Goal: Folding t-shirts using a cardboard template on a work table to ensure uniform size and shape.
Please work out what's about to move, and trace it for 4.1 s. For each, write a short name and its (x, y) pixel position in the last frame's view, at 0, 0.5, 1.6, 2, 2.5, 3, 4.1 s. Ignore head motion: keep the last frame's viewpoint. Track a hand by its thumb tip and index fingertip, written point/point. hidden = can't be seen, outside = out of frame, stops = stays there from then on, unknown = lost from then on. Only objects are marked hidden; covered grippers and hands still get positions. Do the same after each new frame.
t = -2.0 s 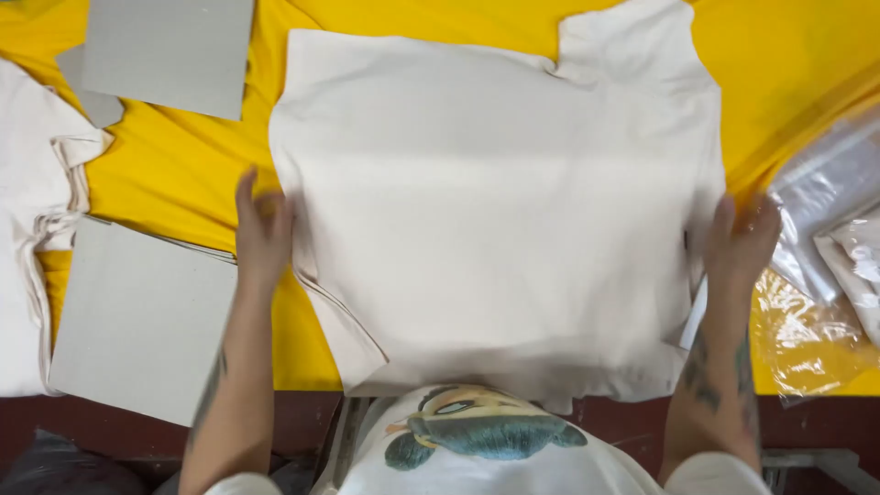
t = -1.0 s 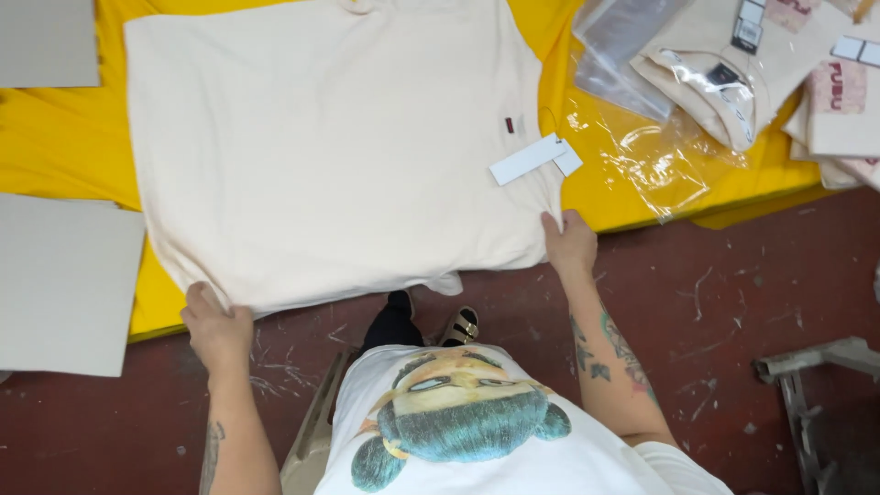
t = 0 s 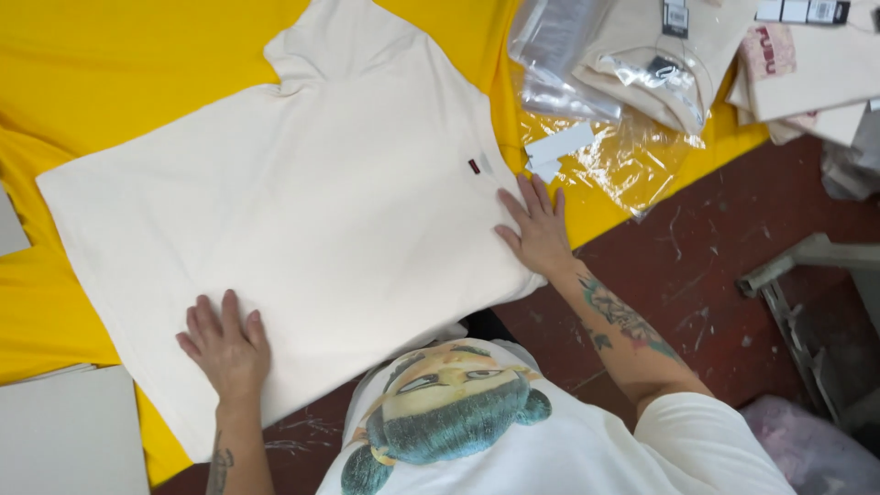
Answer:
cream t-shirt with hang tags: (303, 234) (303, 234) (300, 236) (265, 278) (257, 291) (220, 301) (267, 293)
left hand: (255, 313)/(229, 293) (249, 362)/(216, 354) (129, 451)/(119, 448) (225, 460)/(216, 460) (225, 462)/(223, 462) outside (232, 466)/(235, 465)
right hand: (495, 225)/(498, 191) (492, 150)/(499, 121) (467, 220)/(480, 192) (150, 249)/(141, 241) (43, 224)/(71, 179) (59, 201)/(61, 208) (76, 192)/(101, 182)

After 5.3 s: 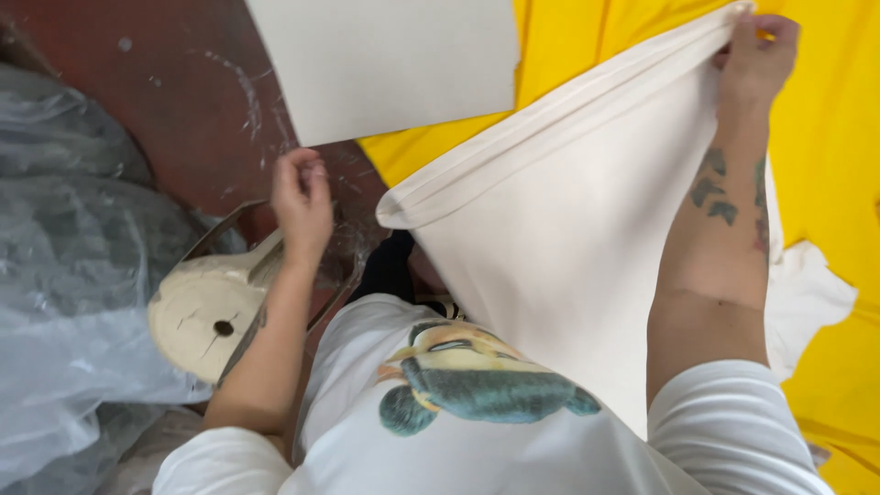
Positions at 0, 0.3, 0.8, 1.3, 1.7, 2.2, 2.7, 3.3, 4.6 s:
cream t-shirt with hang tags: (584, 234) (599, 252) (599, 252) (595, 349) (586, 400) (609, 354) (611, 333) (614, 370) (635, 415)
left hand: (312, 171)/(314, 156) (374, 236)/(366, 201) (392, 244)/(375, 210) (499, 404)/(505, 381) (544, 464)/(547, 452) (584, 387)/(602, 385) (613, 380)/(613, 376) (579, 411)/(570, 408) (567, 427)/(574, 405)
right hand: (748, 6)/(754, 20) (718, 81)/(737, 70) (658, 334)/(665, 331) (534, 463)/(562, 478) outside/(551, 483) (608, 470)/(630, 464) (605, 434)/(615, 439) (601, 458)/(597, 457) outside

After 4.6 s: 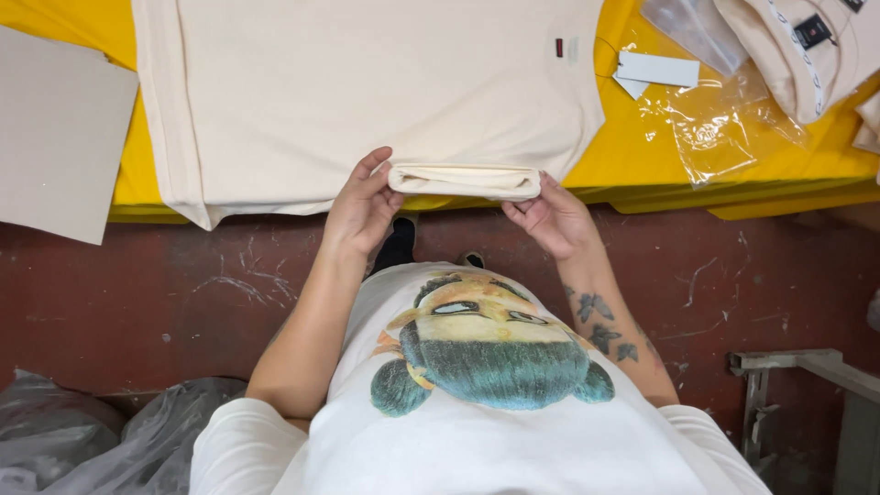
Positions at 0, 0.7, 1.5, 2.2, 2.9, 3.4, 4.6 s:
cream t-shirt with hang tags: (371, 89) (380, 115) (365, 23) (349, 28) (423, 10) (417, 29) (373, 51)
left hand: (391, 166)/(391, 149) (422, 231)/(410, 209) (187, 172)/(189, 165) outside outside outside outside
right hand: (537, 175)/(531, 172) (528, 243)/(536, 232) (591, 169)/(613, 164) outside outside/(518, 6) (516, 14)/(519, 8) outside

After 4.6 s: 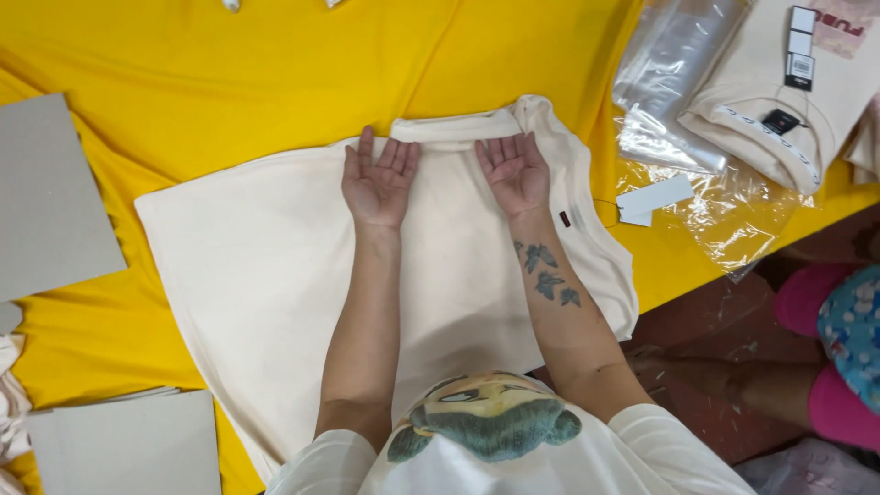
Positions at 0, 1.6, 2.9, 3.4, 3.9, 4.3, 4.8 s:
cream t-shirt with hang tags: (399, 275) (391, 274) (377, 255) (377, 255) (377, 255) (417, 242) (411, 264)
gray cardboard template: (52, 197) (52, 197) hidden (459, 211) (477, 246) (505, 245) (512, 237)
left hand: (347, 146)/(366, 130) (297, 166)/(288, 135) (97, 226)/(94, 225) (435, 316)/(446, 296) (516, 204)/(500, 172) (547, 185)/(549, 171) (626, 187)/(638, 164)
right hand: (528, 131)/(519, 132) (515, 114)/(500, 104) unknown

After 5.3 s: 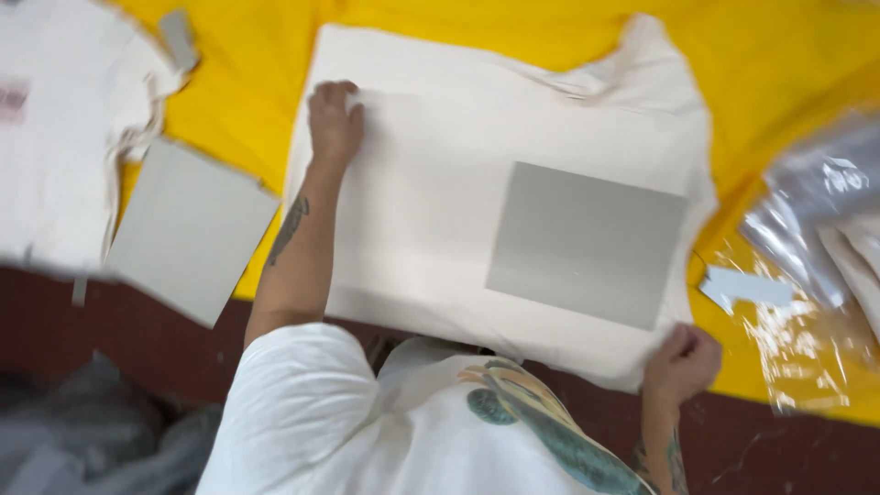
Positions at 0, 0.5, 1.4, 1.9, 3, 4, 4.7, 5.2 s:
cream t-shirt with hang tags: (495, 206) (487, 191) (507, 194) (527, 200) (517, 189) (481, 250) stops
gray cardboard template: (587, 245) (587, 245) (580, 246) (592, 232) (601, 243) (614, 308) hidden hidden
left hand: (355, 111)/(353, 91) (295, 130)/(284, 118) (646, 213)/(642, 192) (668, 191)/(672, 189) (666, 185)/(681, 166) (567, 323)/(567, 322) (389, 110)/(406, 104) (269, 215)/(278, 199)
right hand: (685, 326)/(687, 331) (675, 316)/(685, 318) (652, 337)/(657, 326) (660, 346)/(664, 336) (607, 256)/(640, 234) (644, 256)/(666, 232) (641, 263)/(657, 256) (659, 249)/(664, 247)

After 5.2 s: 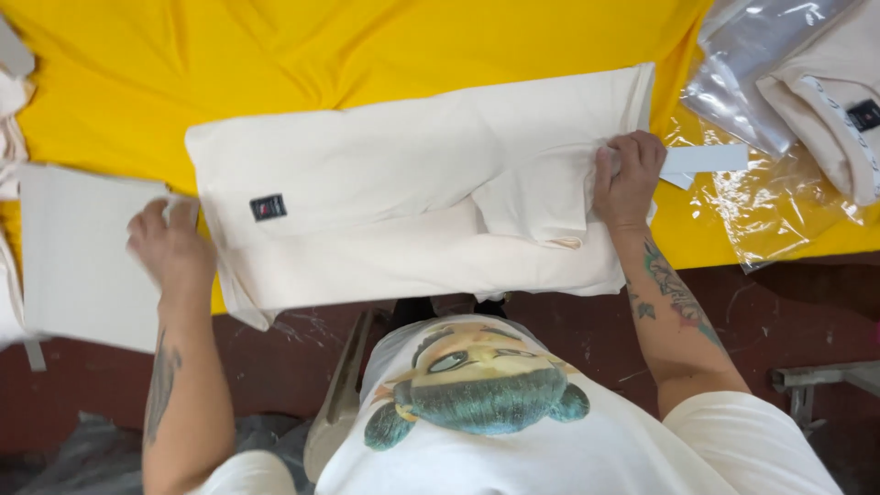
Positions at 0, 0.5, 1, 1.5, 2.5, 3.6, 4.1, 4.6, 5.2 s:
cream t-shirt with hang tags: (419, 199) (431, 202) (419, 198) (457, 190) (439, 213) (431, 190) (415, 178) (382, 170) (377, 157)
left hand: (184, 223)/(188, 202) (206, 139)/(202, 148) (167, 111)/(169, 106) (566, 52)/(556, 43) (549, 273)/(557, 267) (515, 201)/(516, 188) (444, 241)/(435, 209) (163, 184)/(154, 183) (184, 197)/(166, 172)
right hand: (606, 147)/(611, 145) (588, 150)/(608, 145) (595, 152)/(615, 145) (597, 147)/(622, 140) (613, 167)/(601, 166) (621, 183)/(598, 179) (600, 164)/(614, 152) (608, 157)/(610, 150) (610, 156)/(607, 148)

